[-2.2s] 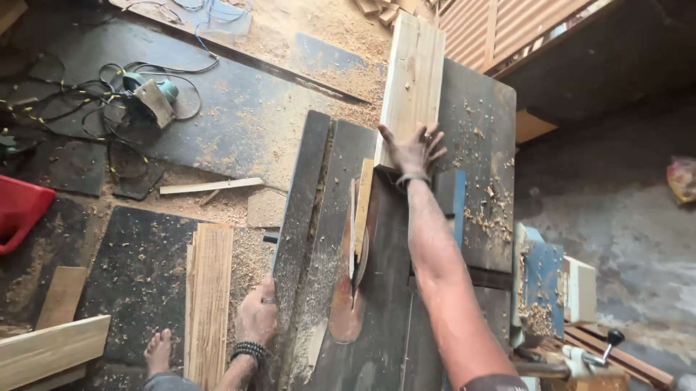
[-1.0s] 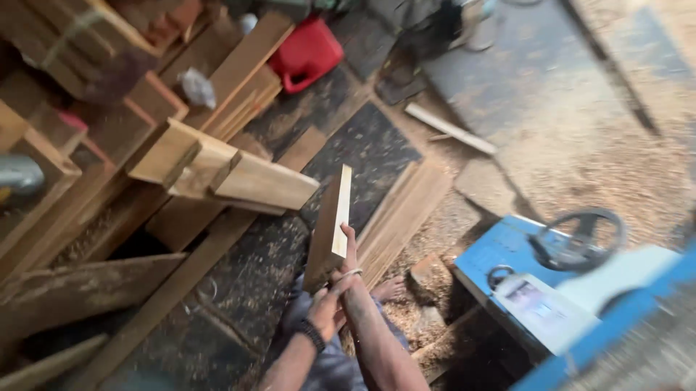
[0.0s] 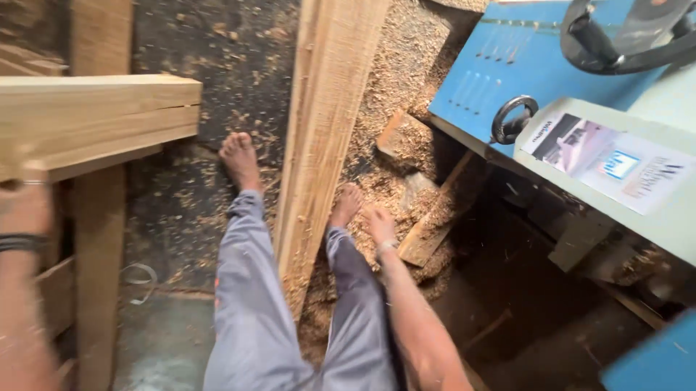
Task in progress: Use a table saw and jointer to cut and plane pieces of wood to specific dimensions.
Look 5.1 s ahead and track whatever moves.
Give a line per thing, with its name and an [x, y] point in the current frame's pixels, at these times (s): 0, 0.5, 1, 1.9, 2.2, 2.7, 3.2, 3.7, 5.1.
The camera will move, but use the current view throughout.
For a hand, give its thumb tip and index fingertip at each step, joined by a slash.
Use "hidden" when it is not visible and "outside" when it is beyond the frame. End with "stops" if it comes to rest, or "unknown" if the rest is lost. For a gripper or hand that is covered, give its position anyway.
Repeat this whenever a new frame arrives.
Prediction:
pale wooden board with a cracked end: [92, 122] [18, 202] stops
pale wooden board with grey streaks: [440, 212] [459, 226] [456, 245] hidden hidden outside outside outside outside
left hand: [185, 149]/[165, 136] [242, 139]/[243, 125] [184, 277]/[171, 256] outside/[335, 389] outside outside outside outside outside
right hand: [369, 211]/[366, 211] [423, 258]/[462, 258] [444, 289]/[452, 283] outside unknown

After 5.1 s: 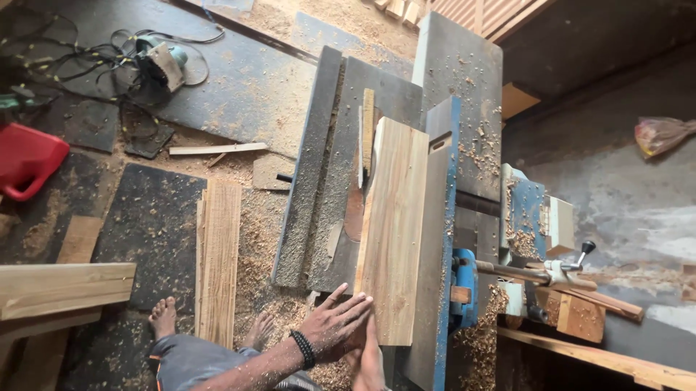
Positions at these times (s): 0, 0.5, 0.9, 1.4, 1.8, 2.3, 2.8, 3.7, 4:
pale wooden board with grey streaks: [391, 231] [393, 216] [391, 197] [395, 169] [393, 147] [392, 122] [393, 105] [398, 78] [397, 52]
left hand: [355, 341]/[367, 309] [356, 321]/[372, 293] [353, 286]/[372, 271] [299, 219]/[294, 212] [279, 200]/[284, 218] [278, 197]/[287, 225] [279, 196]/[286, 220] [280, 198]/[282, 213] [280, 199]/[284, 224]
right hand: [373, 320]/[358, 324] [386, 290]/[396, 277] [384, 264]/[404, 246] [392, 226]/[408, 210] [389, 203]/[403, 188] [390, 174]/[402, 161] [390, 156]/[402, 145] [394, 122]/[405, 111] [386, 93]/[406, 84]

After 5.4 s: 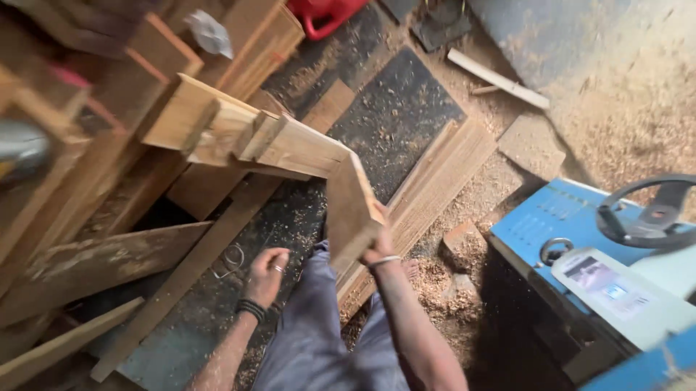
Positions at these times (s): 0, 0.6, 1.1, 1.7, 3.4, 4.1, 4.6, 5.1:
pale wooden board with grey streaks: [351, 212] [314, 138] [311, 150] stops
wavy-grained wooden board with a notched end: [464, 243] [464, 243] [464, 243] [455, 276] outside outside outside outside
left hand: [287, 258]/[289, 252] [274, 149]/[262, 122] [318, 200]/[323, 193] [301, 201]/[303, 189] [479, 380]/[469, 385] outside outside outside
right hand: [382, 203]/[352, 202] [344, 202]/[333, 201] [422, 274]/[419, 275] [449, 306]/[442, 298] unknown

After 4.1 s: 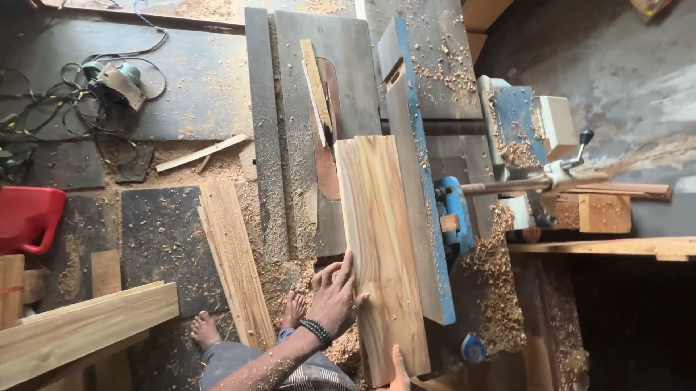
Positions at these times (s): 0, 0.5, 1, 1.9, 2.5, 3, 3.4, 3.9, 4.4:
wavy-grained wooden board with a notched end: [381, 258] [379, 245] [378, 224] [365, 171] [366, 146] [356, 114] [350, 95] [349, 66] [344, 19]
left hand: [364, 294]/[349, 266] [362, 277]/[346, 251] [357, 263]/[343, 233] [340, 288]/[341, 244] [343, 259]/[347, 225] [277, 210]/[272, 201] [244, 195]/[260, 214] [254, 193]/[267, 209] [254, 200]/[272, 219]

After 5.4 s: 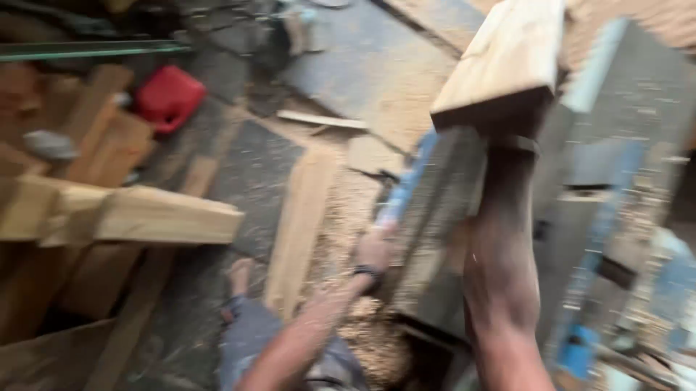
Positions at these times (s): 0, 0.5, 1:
wavy-grained wooden board with a notched end: [502, 63] [233, 242] [215, 259]
left hand: [388, 232]/[395, 234] [199, 351]/[212, 342] outside
right hand: [421, 126]/[441, 134] [250, 242]/[242, 244] [225, 238]/[223, 260]

